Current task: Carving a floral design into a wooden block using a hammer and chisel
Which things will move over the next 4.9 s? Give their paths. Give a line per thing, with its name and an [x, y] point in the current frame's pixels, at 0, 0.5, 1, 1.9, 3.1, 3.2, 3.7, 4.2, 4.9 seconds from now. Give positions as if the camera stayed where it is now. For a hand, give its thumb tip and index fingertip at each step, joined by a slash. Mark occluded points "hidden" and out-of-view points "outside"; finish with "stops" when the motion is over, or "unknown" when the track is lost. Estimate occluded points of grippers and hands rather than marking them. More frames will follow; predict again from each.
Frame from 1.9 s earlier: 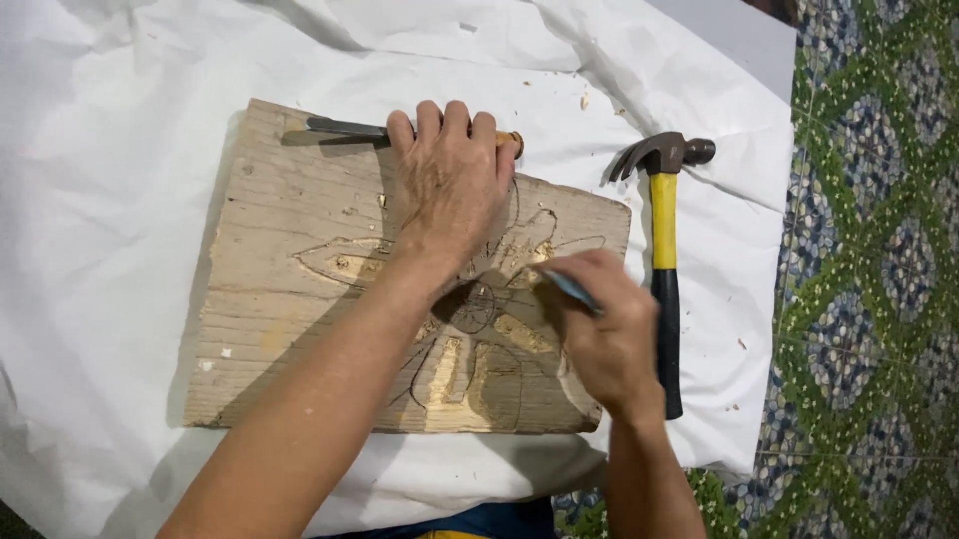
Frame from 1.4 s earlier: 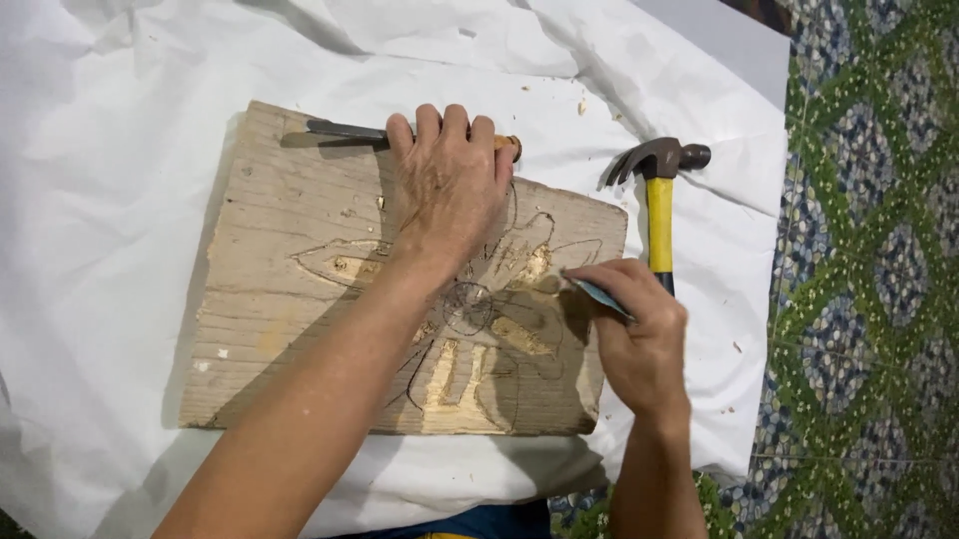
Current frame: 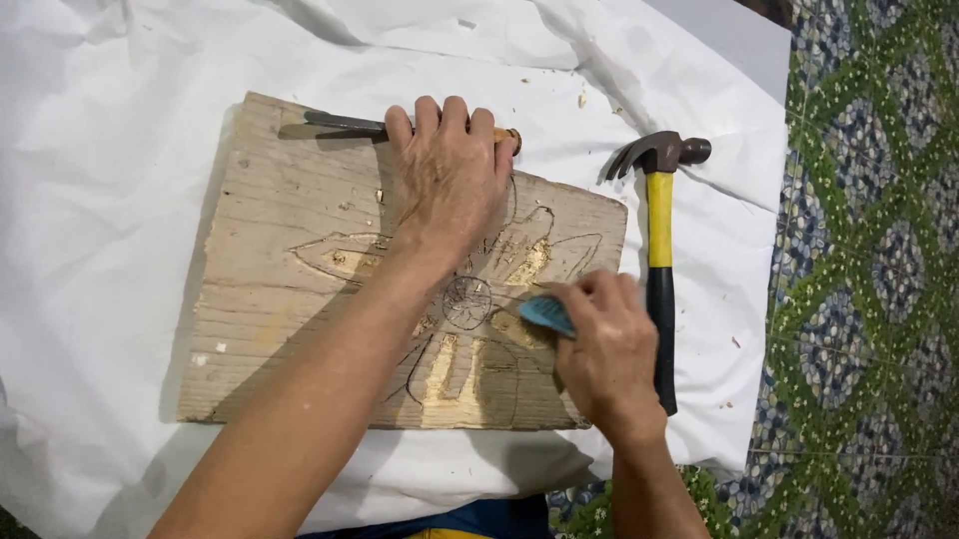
blue sandpaper piece: [548, 314] [588, 301] [611, 301] [573, 314] [590, 317] [581, 320] [565, 321] [630, 299] [632, 301]
right hand: [529, 304]/[549, 285] [577, 293]/[582, 283] [615, 285]/[607, 279] [568, 311]/[572, 292] [609, 311]/[573, 290] [590, 310]/[553, 288] [569, 310]/[539, 294] [637, 287]/[628, 273] [634, 297]/[620, 276]

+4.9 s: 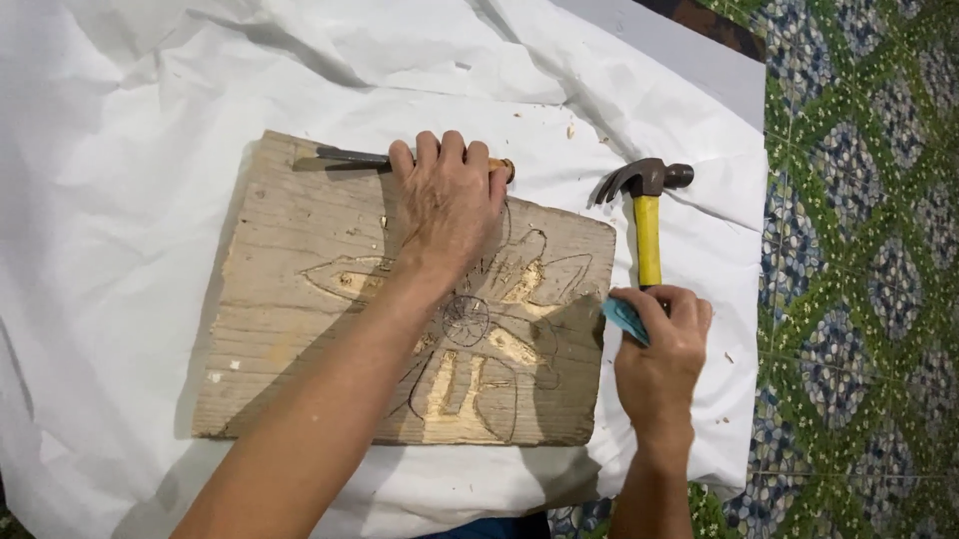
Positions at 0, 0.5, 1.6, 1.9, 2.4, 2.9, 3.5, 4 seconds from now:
wooden-handled chisel: [415, 162] [424, 162] [430, 166] [429, 166] [431, 163] [433, 157] [434, 156] [430, 163]
blue sandpaper piece: [625, 317] [561, 334] [563, 336] [532, 333] [564, 331] [549, 325] stops
left hand: [503, 165]/[481, 168] [513, 171]/[488, 168] stops
right hand: [627, 313]/[611, 294] [554, 332]/[561, 308] [562, 338]/[562, 314] [521, 333]/[524, 309] [565, 333]/[565, 309] [550, 328]/[544, 306] [567, 324]/[568, 307] [547, 317]/[548, 299]

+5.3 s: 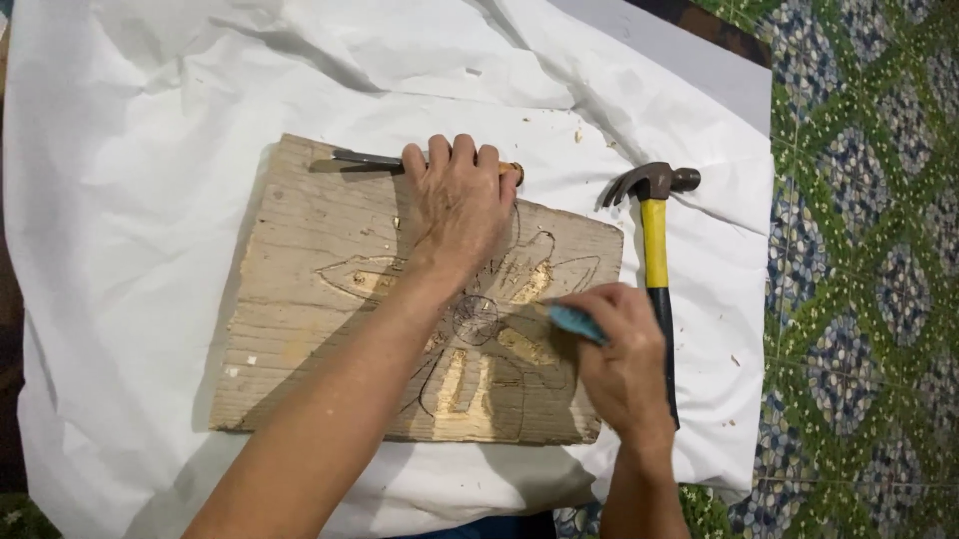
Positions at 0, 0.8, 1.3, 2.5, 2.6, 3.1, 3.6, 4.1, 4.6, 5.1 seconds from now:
wooden-handled chisel: [427, 165] [425, 161] [424, 159] [276, 185] [267, 222] [234, 236] [352, 280] [617, 340] [747, 316] [759, 323]
blue sandpaper piece: [577, 322] [552, 321] [568, 322] [743, 289] stops
yellow and black claw hammer: [656, 283] [656, 283] [656, 283] [656, 283] [656, 283] [656, 283] [689, 264] [733, 316] [761, 463] [743, 457]
wooden block with floral carving: [423, 304] [423, 304] [423, 304] [423, 304] [539, 292] [488, 295] [473, 307] stops
left hand: [513, 169]/[488, 166] [515, 165]/[487, 164] [512, 165]/[488, 161] [374, 144]/[324, 122] [348, 191]/[316, 216] [349, 209]/[279, 213] [462, 257]/[401, 207] [711, 325]/[681, 273] [823, 318]/[790, 284] [833, 340]/[807, 300]
right hand: [567, 317]/[550, 311] [554, 322]/[532, 305] [567, 319]/[551, 308] [646, 330]/[654, 312] [649, 328]/[650, 310] [622, 367]/[629, 350] [686, 276]/[706, 266] [740, 341]/[771, 299] [776, 451]/[765, 435] [754, 444]/[744, 428]

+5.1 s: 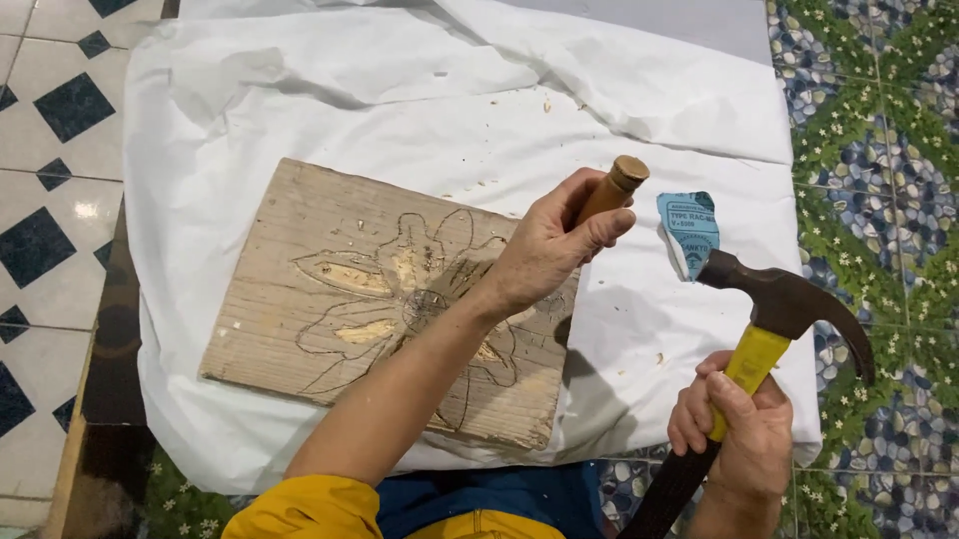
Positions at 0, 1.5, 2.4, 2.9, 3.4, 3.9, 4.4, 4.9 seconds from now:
wooden-handled chisel: [577, 232] [614, 304] [623, 329] [622, 328] [618, 316] [615, 318] [612, 317] [603, 312]
yellow and black claw hammer: [730, 401] [742, 407] [728, 416] [733, 423] [761, 442] [756, 452] [732, 451] [714, 451]
left hand: [624, 220]/[632, 201] [672, 336]/[674, 291] [682, 358]/[688, 326] [681, 357]/[686, 330] [668, 331]/[666, 313] [657, 332]/[664, 310] [649, 326]/[659, 315] [643, 328]/[651, 311]
right hand: [719, 377]/[703, 363] [727, 392]/[715, 372] [722, 385]/[708, 377] [725, 394]/[711, 383] [773, 413]/[750, 408] [764, 428]/[744, 421] [725, 422]/[716, 424] [709, 428]/[695, 426]

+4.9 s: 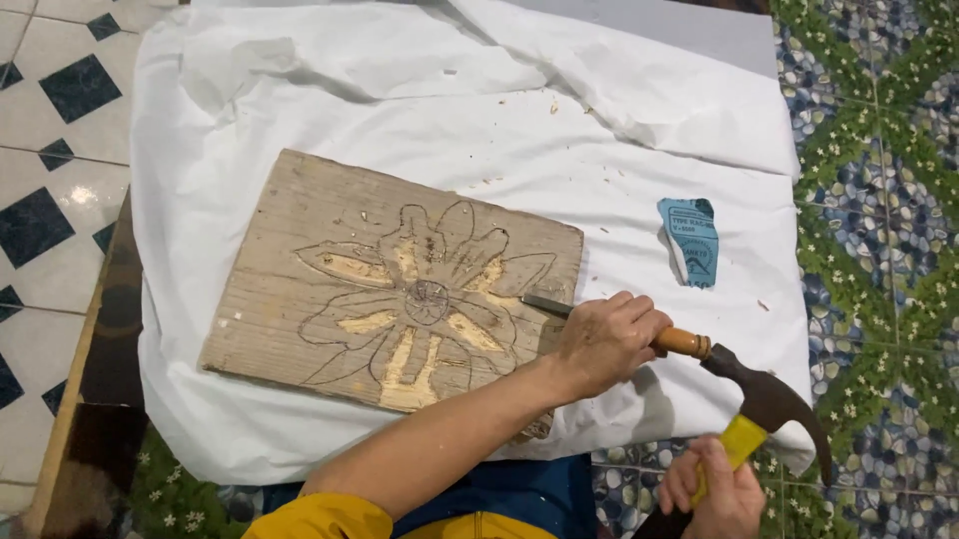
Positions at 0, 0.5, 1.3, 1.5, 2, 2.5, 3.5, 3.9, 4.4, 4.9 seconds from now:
wooden-handled chisel: [611, 323] [609, 325] [550, 231] [520, 208] [507, 221] [501, 225] [512, 243] [520, 230] [518, 238] [458, 205]
yellow and black claw hammer: [716, 467] [729, 469] [725, 468] [715, 456] [711, 451] [707, 449] [682, 408] [747, 274] [669, 252] [702, 314]
left hand: [652, 341]/[660, 325] [648, 340]/[657, 324] [595, 223]/[587, 185] [530, 183]/[559, 156] [533, 208]/[517, 172] [529, 214]/[502, 178] [548, 228]/[542, 204] [562, 214]/[552, 218] [558, 222]/[551, 225] [471, 171]/[468, 179]
right hand: [713, 444]/[698, 441] [731, 442]/[720, 442] [732, 437]/[716, 439] [713, 431]/[698, 431] [709, 426]/[692, 426] [705, 422]/[688, 424] [674, 374]/[663, 378] [691, 267]/[701, 234] [632, 260]/[632, 240] [669, 295]/[666, 285]

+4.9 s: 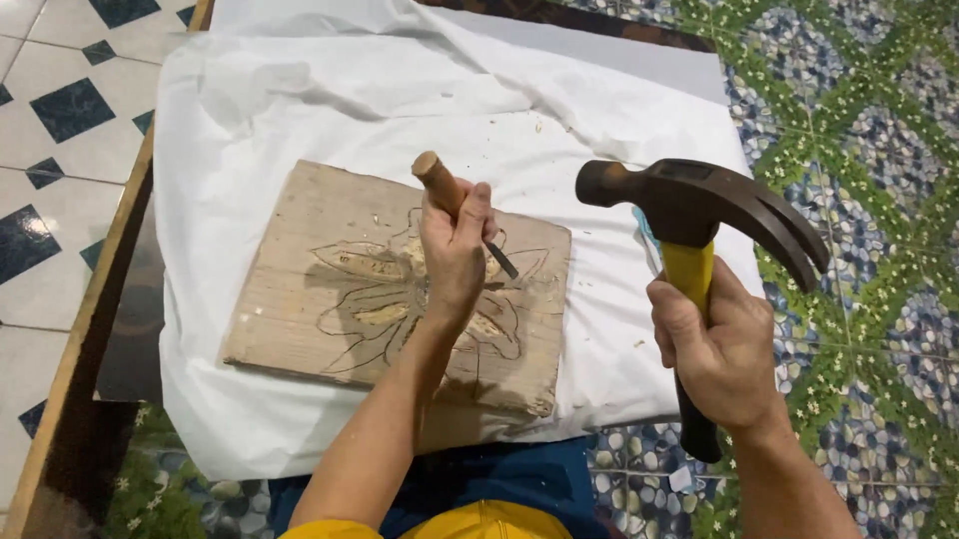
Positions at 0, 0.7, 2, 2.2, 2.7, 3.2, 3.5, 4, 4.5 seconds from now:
wooden-handled chisel: [469, 220] [494, 232] [491, 238] [493, 239] [510, 242] [511, 239] [495, 230] [453, 238] [492, 231]
yellow and black claw hammer: [689, 307] [673, 317] [654, 313] [647, 311] [632, 242] [628, 253] [655, 295] [659, 369] [659, 394]
left hand: [482, 190]/[478, 198] [522, 211]/[511, 212] [517, 215]/[507, 216] [526, 216]/[517, 220] [541, 228]/[538, 224] [546, 223]/[540, 221] [508, 199]/[506, 206] [439, 198]/[440, 198] [491, 206]/[505, 199]
right hand: [661, 292]/[657, 284] [651, 296]/[635, 302] [629, 295]/[620, 297] [624, 292]/[616, 296] [600, 260]/[598, 257] [588, 254]/[581, 221] [619, 277]/[620, 307] [651, 332]/[640, 338] [655, 357]/[643, 362]

